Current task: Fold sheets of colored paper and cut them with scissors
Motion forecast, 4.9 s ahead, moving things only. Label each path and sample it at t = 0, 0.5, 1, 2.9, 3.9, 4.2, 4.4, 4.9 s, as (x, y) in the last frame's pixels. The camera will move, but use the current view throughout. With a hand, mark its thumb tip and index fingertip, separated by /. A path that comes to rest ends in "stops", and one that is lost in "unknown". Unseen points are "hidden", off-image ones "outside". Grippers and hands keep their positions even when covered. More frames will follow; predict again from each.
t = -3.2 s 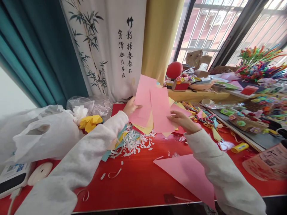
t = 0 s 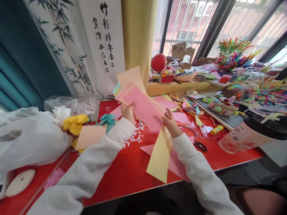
stack of colored paper sheets: (140, 103) (146, 98) (173, 100) (171, 162) (173, 158) (171, 157) (167, 155) (218, 173)
long yellow paper sheet: (161, 155) (161, 155) (161, 155) (161, 155) (161, 155) (161, 155) (161, 155) (151, 159)
left hand: (136, 101)/(128, 93) (140, 99)/(133, 92) (140, 91)/(132, 84) (130, 139)/(142, 131) (156, 161)/(150, 138) (154, 159)/(153, 144) (149, 152)/(148, 141) (150, 195)/(155, 183)
right hand: (161, 116)/(166, 107) (162, 109)/(160, 109) (189, 112)/(193, 106) (193, 171)/(194, 149) (190, 162)/(188, 152) (184, 163)/(181, 155) (183, 163)/(179, 156) (234, 198)/(233, 191)

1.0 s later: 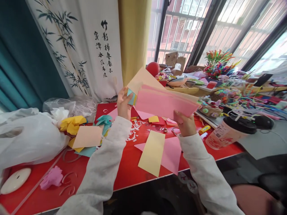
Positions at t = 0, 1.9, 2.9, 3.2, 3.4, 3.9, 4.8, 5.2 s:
stack of colored paper sheets: (161, 101) (162, 156) (164, 152) (162, 152) (159, 150) (201, 164) (180, 188) (177, 189)
long yellow paper sheet: (152, 153) (152, 153) (152, 153) (152, 153) (152, 153) (145, 156) (159, 167) outside
left hand: (133, 94)/(128, 87) (125, 135)/(137, 130) (149, 155)/(143, 135) (147, 154)/(146, 140) (142, 148)/(142, 138) (143, 188)/(148, 177) (151, 174)/(153, 173) (165, 177)/(175, 180)
right hand: (176, 111)/(179, 107) (180, 163)/(181, 144) (178, 156)/(177, 147) (173, 157)/(171, 150) (172, 157)/(170, 152) (213, 183)/(214, 178) (198, 187)/(184, 182) unknown

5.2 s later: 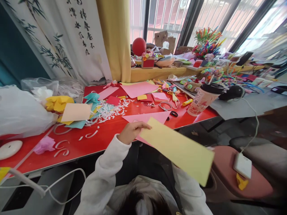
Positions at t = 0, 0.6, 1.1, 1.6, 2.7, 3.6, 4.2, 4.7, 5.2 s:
stack of colored paper sheets: (157, 141) (154, 142) (140, 125) (126, 128) (119, 130) (122, 144) (131, 152) (135, 156) (137, 157)
long yellow paper sheet: (177, 149) (154, 136) (140, 126) (125, 129) (118, 130) (121, 144) (130, 152) (135, 156) (136, 157)
left hand: (144, 128)/(152, 129) (132, 127)/(137, 126) (120, 131)/(116, 129) (110, 138)/(103, 135) (101, 144)/(92, 137) (121, 144)/(120, 138) (130, 154)/(133, 150) (133, 162)/(137, 158) (135, 164)/(140, 162)

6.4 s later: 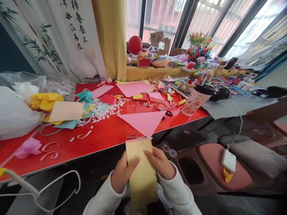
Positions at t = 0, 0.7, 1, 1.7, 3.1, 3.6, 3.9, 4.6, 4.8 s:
stack of colored paper sheets: (142, 171) (142, 178) (144, 179) (150, 180) (139, 173) (142, 177) (131, 196) (112, 134) (113, 132)
long yellow paper sheet: (142, 171) (142, 179) (144, 180) (150, 181) (139, 173) (142, 177) (131, 196) (112, 134) (113, 132)
left hand: (137, 155)/(137, 145) (140, 160)/(140, 150) (142, 162)/(141, 151) (145, 162)/(144, 153) (133, 157)/(130, 148) (135, 157)/(131, 149) (123, 169)/(123, 155) (95, 146)/(89, 145) (98, 146)/(91, 146)
right hand: (145, 152)/(140, 151) (155, 147)/(155, 144) (159, 144)/(157, 146) (163, 145)/(161, 147) (170, 146)/(167, 140) (142, 160)/(135, 161) (130, 180)/(127, 184) (134, 134)/(135, 129) (137, 134)/(139, 132)

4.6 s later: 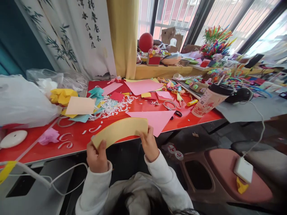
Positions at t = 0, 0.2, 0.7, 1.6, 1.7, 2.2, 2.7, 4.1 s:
stack of colored paper sheets: (120, 129) (121, 128) (121, 130) (124, 131) (122, 131) (120, 136) (121, 130) (160, 115)
long yellow paper sheet: (120, 129) (121, 128) (121, 130) (124, 131) (122, 131) (120, 136) (121, 131) (160, 115)
long pink paper sheet: (112, 88) (112, 88) (112, 88) (112, 88) (112, 88) (112, 88) (112, 88) (116, 83)
left hand: (105, 140)/(99, 138) (107, 140)/(101, 139) (107, 140)/(98, 138) (109, 146)/(101, 136) (123, 147)/(118, 137) (111, 141)/(101, 133) (105, 138)/(96, 134) (112, 82)/(111, 79)
right hand: (141, 131)/(143, 127) (145, 131)/(147, 130) (142, 134)/(143, 129) (144, 147)/(142, 144) (141, 148)/(140, 145) (143, 152)/(141, 149) (143, 138)/(140, 132) (169, 124)/(170, 122)

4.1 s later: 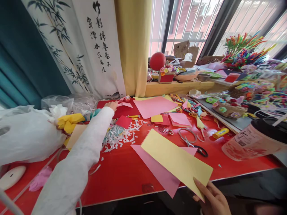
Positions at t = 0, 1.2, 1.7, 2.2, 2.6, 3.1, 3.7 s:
stack of colored paper sheets: (177, 161) (132, 208) (130, 205) (118, 183) (119, 187) (116, 190) outside
long pink paper sheet: (124, 105) (137, 210) (131, 209) (119, 187) (119, 191) (117, 192) outside
left hand: (120, 106)/(119, 103) outside (95, 214)/(91, 187) (95, 201)/(90, 188) (95, 201)/(91, 190) (93, 202)/(87, 194) outside
right hand: (193, 186)/(193, 179) outside/(162, 197) outside/(165, 201) (147, 200)/(147, 191) (147, 204)/(149, 192) (142, 212)/(143, 198) outside

